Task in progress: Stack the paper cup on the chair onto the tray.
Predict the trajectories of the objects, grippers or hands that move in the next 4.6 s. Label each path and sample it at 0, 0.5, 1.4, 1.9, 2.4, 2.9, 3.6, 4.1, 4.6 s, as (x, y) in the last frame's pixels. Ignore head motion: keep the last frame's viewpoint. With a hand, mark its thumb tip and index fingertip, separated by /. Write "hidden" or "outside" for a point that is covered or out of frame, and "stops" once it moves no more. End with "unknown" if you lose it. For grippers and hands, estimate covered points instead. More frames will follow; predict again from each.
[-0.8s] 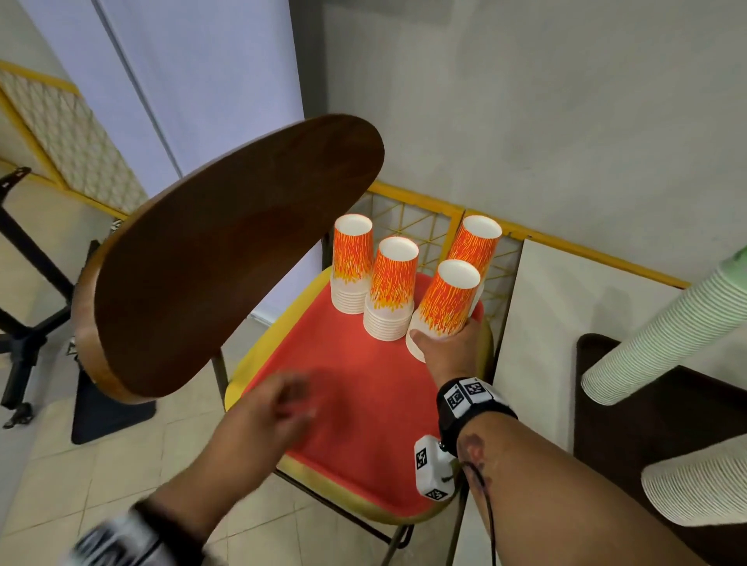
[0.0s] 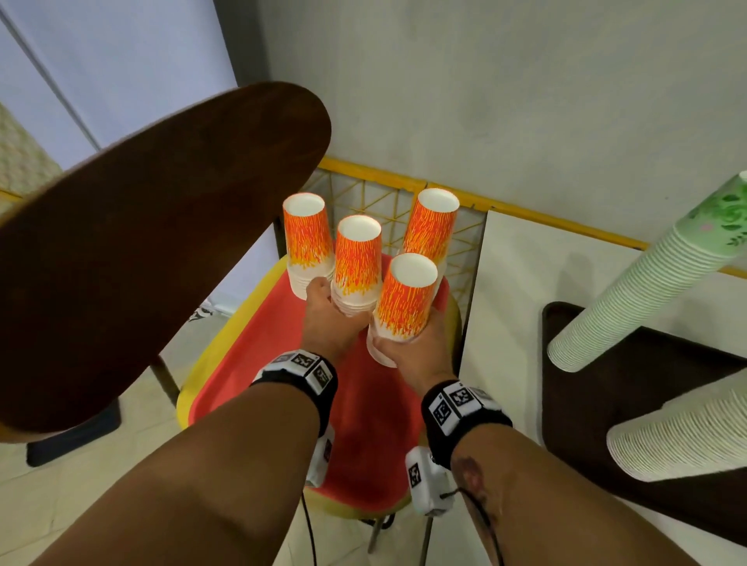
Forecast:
stack of orange flame paper cups: (404, 306) (421, 307) (360, 332) (399, 341) (551, 411) outside outside outside hidden
stack of orange flame paper cups: (357, 264) (369, 263) (294, 299) (325, 302) (451, 348) (668, 489) outside outside hidden
left hand: (379, 312)/(338, 284) (400, 282)/(367, 273) (330, 322)/(283, 310) (357, 334)/(318, 315) (514, 418)/(459, 380) outside/(740, 559) outside outside unknown
right hand: (365, 331)/(409, 300) (384, 341)/(413, 307) (327, 382)/(360, 343) (367, 392)/(400, 341) (523, 483)/(548, 413) outside outside outside unknown

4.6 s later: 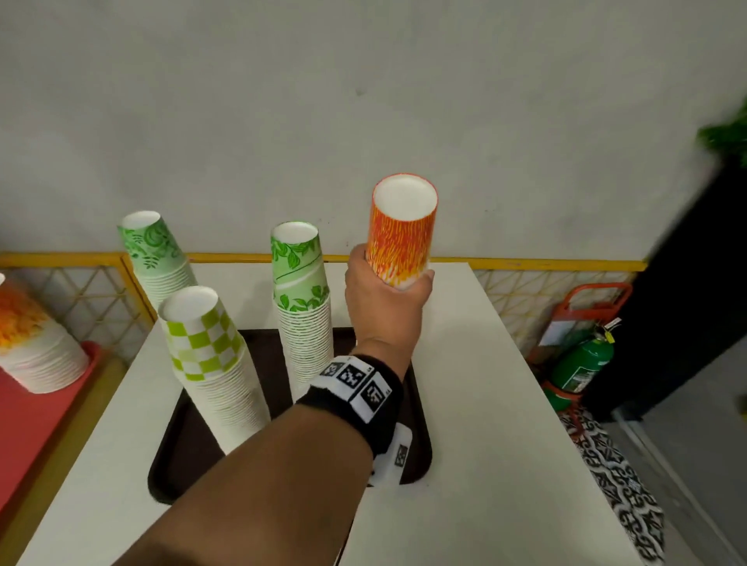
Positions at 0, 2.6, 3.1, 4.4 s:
stack of orange flame paper cups: (28, 338) hidden (5, 343) outside

